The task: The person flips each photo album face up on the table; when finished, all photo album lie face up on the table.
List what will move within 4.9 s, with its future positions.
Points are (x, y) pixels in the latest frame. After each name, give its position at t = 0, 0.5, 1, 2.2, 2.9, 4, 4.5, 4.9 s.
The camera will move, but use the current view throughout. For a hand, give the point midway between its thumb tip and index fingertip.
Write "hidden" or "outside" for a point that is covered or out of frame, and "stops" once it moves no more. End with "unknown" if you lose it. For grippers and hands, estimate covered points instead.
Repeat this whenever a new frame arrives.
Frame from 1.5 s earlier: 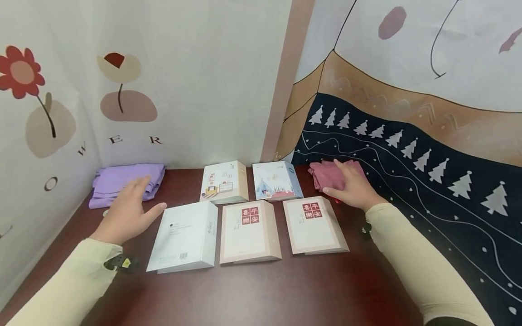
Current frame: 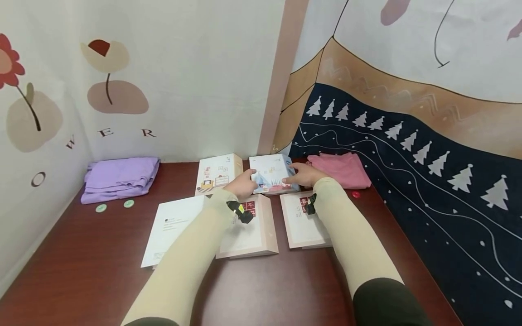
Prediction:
left hand: (248, 177) (249, 175) (249, 174) (251, 172) (254, 168) (222, 155) (192, 161) (184, 169)
right hand: (279, 173) (282, 171) (284, 170) (286, 170) (275, 168) (280, 165) (285, 174) (268, 168)

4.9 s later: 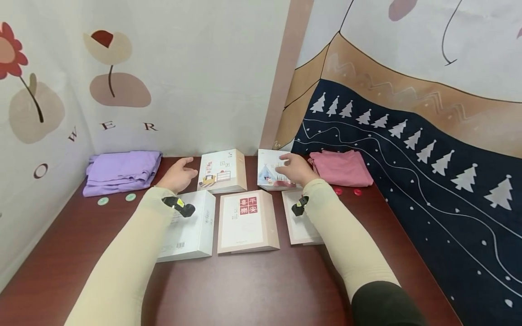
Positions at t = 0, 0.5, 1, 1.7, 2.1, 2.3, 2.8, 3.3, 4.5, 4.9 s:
photo album with yellow illustration: (222, 170) (222, 170) (224, 169) (222, 168) (221, 165) (222, 161) (231, 164) (229, 167) (225, 170) (225, 170)
left hand: (186, 164) (188, 172) (196, 172) (197, 169) (199, 163) (198, 153) (215, 159) (203, 167) (156, 209) (147, 221)
right hand: (271, 164) (226, 170) (225, 173) (227, 174) (225, 170) (222, 167) (225, 158) (235, 163) (201, 206) (191, 217)

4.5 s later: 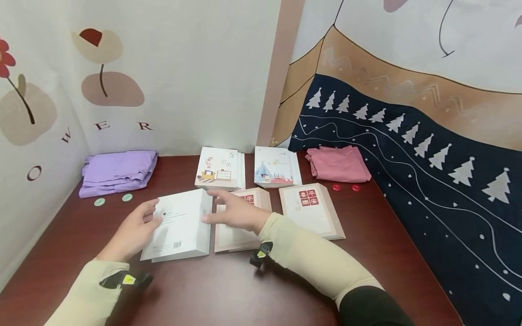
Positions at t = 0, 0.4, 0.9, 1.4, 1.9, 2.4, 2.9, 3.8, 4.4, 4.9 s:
white photo album with lettering: (179, 225) (178, 225) (178, 224) (174, 221) (172, 215) (178, 224) (182, 226) (172, 226) stops
left hand: (152, 209) (143, 221) (141, 224) (140, 217) (137, 208) (160, 216) (146, 218) (167, 208) (209, 220) (220, 219)
right hand: (196, 205) (187, 216) (188, 218) (184, 217) (178, 219) (174, 219) (184, 221) (221, 204) (254, 211) (253, 213)

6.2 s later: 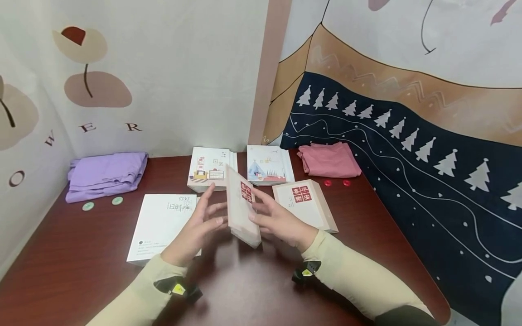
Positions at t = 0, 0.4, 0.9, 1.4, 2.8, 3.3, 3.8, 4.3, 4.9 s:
beige photo album with red characters: (242, 206) (245, 214) (243, 217) (239, 219) (234, 217) stops
left hand: (212, 201) (227, 211) (213, 211) (209, 206) (274, 208) (272, 209) (277, 210) (279, 195) (290, 199)
right hand: (242, 202) (247, 205) (254, 207) (256, 201) (310, 200) (309, 201) (308, 203) (301, 202) (304, 193)

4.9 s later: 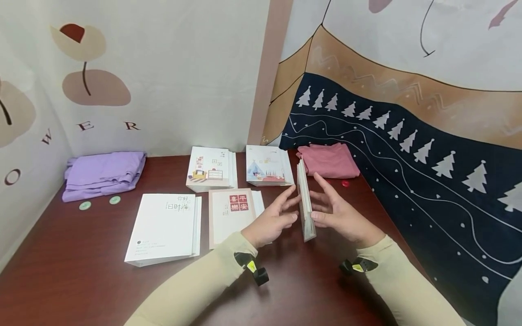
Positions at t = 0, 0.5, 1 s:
left hand: (290, 200) (288, 213) (280, 211)
right hand: (304, 193) (316, 196) (314, 210)

